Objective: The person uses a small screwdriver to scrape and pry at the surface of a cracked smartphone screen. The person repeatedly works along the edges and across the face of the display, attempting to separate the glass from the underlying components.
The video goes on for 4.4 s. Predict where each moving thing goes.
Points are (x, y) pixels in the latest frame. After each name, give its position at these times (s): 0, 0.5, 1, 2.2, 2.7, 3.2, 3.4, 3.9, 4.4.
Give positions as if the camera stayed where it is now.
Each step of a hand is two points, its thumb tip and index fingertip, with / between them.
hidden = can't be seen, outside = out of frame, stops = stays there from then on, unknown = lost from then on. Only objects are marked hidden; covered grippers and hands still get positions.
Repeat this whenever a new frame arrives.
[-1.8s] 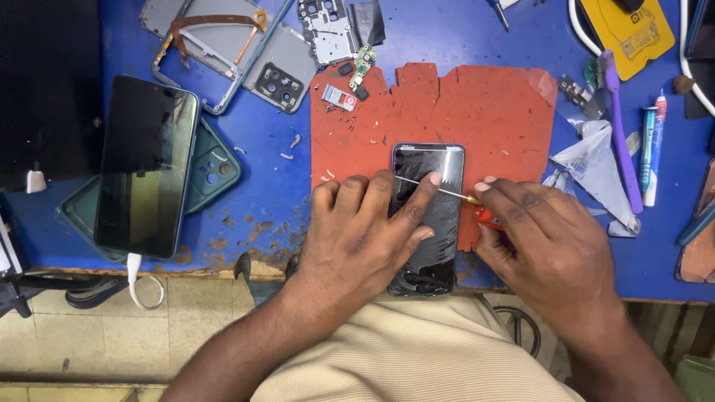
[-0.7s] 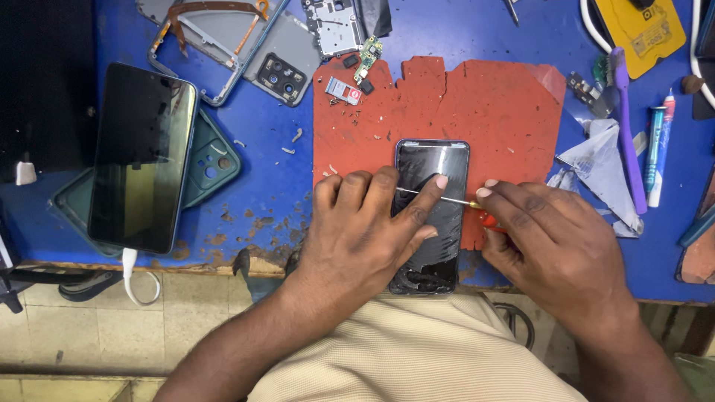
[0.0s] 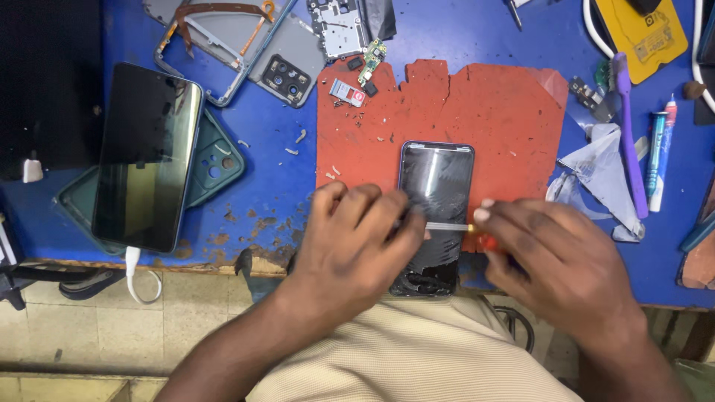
smartphone with cracked screen: (432, 219) (432, 219) (431, 220) (430, 213) (434, 182) (432, 175) (413, 171) stops
red-handled screwdriver tool: (484, 236) (526, 206) (492, 201) (489, 217) (527, 209) (538, 192) (534, 193) stops
left hand: (414, 244)/(423, 208) (324, 231)/(304, 234) (417, 311)/(417, 228) (401, 299)/(393, 223) (396, 267)/(386, 203) (421, 255)/(414, 181) (381, 246)/(381, 175) (384, 243)/(373, 171) (388, 242)/(369, 173)
right hand: (494, 243)/(488, 210) (525, 218)/(531, 183) (497, 210)/(491, 171) (492, 233)/(489, 192) (524, 223)/(539, 178) (538, 205)/(548, 163) (537, 209)/(546, 170) stops

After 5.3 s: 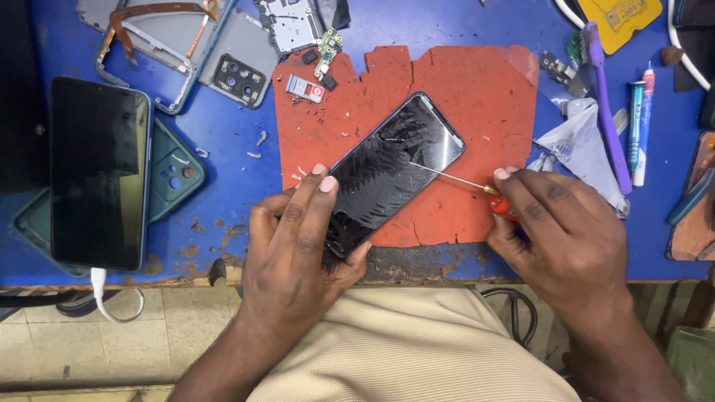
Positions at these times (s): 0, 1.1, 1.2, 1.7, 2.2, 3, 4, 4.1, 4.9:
red-handled screwdriver tool: (499, 200) (497, 207) (497, 207) (502, 206) (506, 203) (510, 194) (430, 327) (451, 317) (497, 272)
left hand: (366, 246)/(326, 182) (365, 244)/(325, 183) (365, 243)/(325, 181) (364, 243)/(325, 181) (366, 242)/(322, 181) (362, 243)/(325, 181) (334, 338)/(320, 322) (307, 328)/(287, 318) (224, 257)/(235, 236)
right hand: (492, 208)/(503, 172) (499, 213)/(499, 181) (501, 213)/(499, 183) (506, 215)/(504, 180) (510, 212)/(512, 176) (516, 206)/(515, 167) (451, 354)/(434, 314) (465, 340)/(449, 304) (493, 301)/(494, 249)

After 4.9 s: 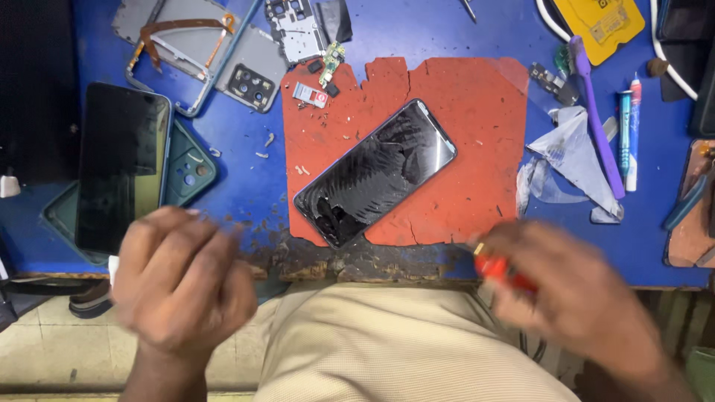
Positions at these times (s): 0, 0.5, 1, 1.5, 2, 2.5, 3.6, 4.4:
red-handled screwdriver tool: (490, 261) (502, 176) (501, 175) (501, 177) (502, 182) (503, 185) stops
left hand: (227, 234)/(238, 214) (344, 243)/(298, 180) (350, 233)/(304, 168) (349, 230)/(300, 164) stops
right hand: (487, 290)/(488, 238) (507, 193)/(502, 144) (507, 191)/(501, 144) (507, 193)/(500, 149) (510, 191)/(500, 154) (509, 196)/(499, 158) (513, 195)/(503, 156) (508, 199)/(500, 162)

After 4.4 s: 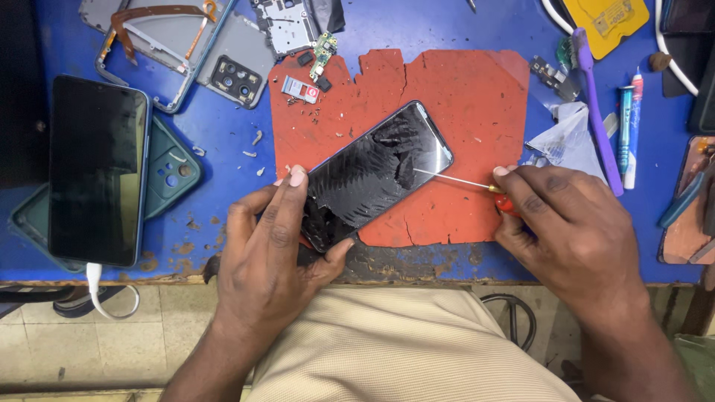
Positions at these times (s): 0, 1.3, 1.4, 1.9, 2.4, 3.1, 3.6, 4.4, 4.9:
smartphone with cracked screen: (369, 178) (369, 177) (369, 177) (367, 176) (367, 178) (368, 178) (368, 179) (386, 181) (388, 182)
red-handled screwdriver tool: (504, 198) (505, 207) (504, 208) (508, 203) (506, 206) (502, 213) (500, 216) (491, 225) (495, 223)
left hand: (346, 241)/(293, 173) (347, 242)/(293, 174) (348, 243)/(292, 172) (346, 241)/(292, 172) (347, 242)/(293, 174) (346, 242)/(291, 174) (346, 242)/(292, 175) (378, 249)/(313, 201) (383, 252)/(318, 205)
right hand: (510, 208)/(502, 170) (510, 217)/(502, 178) (509, 218)/(500, 178) (514, 213)/(505, 176) (514, 218)/(503, 179) (507, 227)/(499, 184) (508, 226)/(495, 188) (501, 239)/(493, 197) (504, 237)/(496, 194)

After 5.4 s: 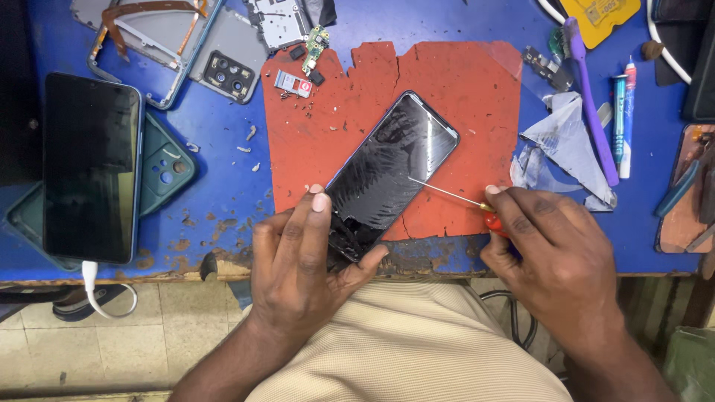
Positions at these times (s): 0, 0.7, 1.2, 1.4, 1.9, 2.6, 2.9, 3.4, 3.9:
smartphone with cracked screen: (387, 178) (391, 176) (394, 174) (394, 174) (390, 173) (388, 181) (396, 171) (380, 208) (395, 211)
red-handled screwdriver tool: (494, 217) (479, 249) (454, 283) (471, 251) (487, 236) (414, 116) (433, 111) (448, 234) (507, 204)
left hand: (382, 250)/(319, 202) (379, 277)/(335, 210) (279, 350)/(271, 349) (236, 259)/(236, 232) (372, 263)/(367, 260) (330, 262)/(282, 202) (342, 249)/(295, 181) (345, 245)/(303, 168) (441, 249)/(379, 150)
right hand: (503, 230)/(494, 187) (483, 264)/(475, 214) (465, 303)/(442, 268) (470, 273)/(472, 225) (478, 252)/(497, 210) (425, 153)/(409, 87) (439, 144)/(431, 89) (451, 264)/(447, 209) (491, 221)/(517, 174)

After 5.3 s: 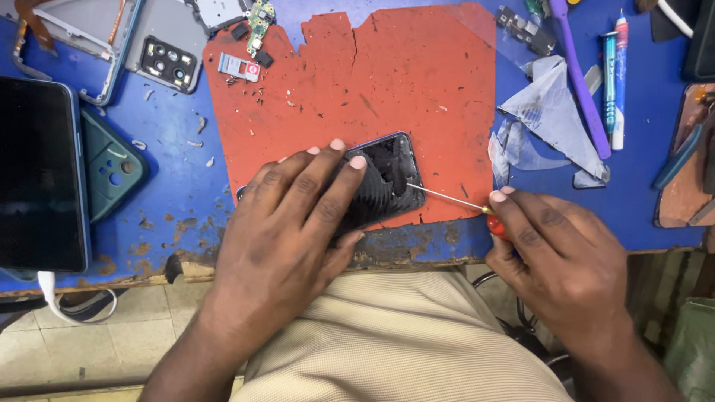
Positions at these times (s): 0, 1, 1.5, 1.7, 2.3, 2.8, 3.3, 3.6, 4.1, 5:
smartphone with cracked screen: (333, 188) (392, 211) (393, 165) (397, 157) (405, 151) stops
red-handled screwdriver tool: (495, 220) (515, 188) (525, 225) (441, 230) (424, 225) (424, 228) (425, 231) (425, 233) (428, 235) (434, 238)
left hand: (356, 240)/(354, 160) (335, 226)/(393, 158) (363, 228)/(330, 116) (358, 239)/(299, 161) (334, 243)/(356, 188) (335, 244)/(358, 194) (337, 245)/(360, 197) (337, 248)/(358, 199) (339, 245)/(361, 199) (341, 249)/(366, 204)
right hand: (500, 231)/(503, 194) (507, 207)/(527, 150) (505, 240)/(530, 194) (448, 254)/(445, 206) (431, 243)/(425, 192) (430, 244)/(423, 191) (434, 248)/(425, 195) (435, 247)/(425, 199) (437, 250)/(429, 200) (442, 256)/(433, 203)

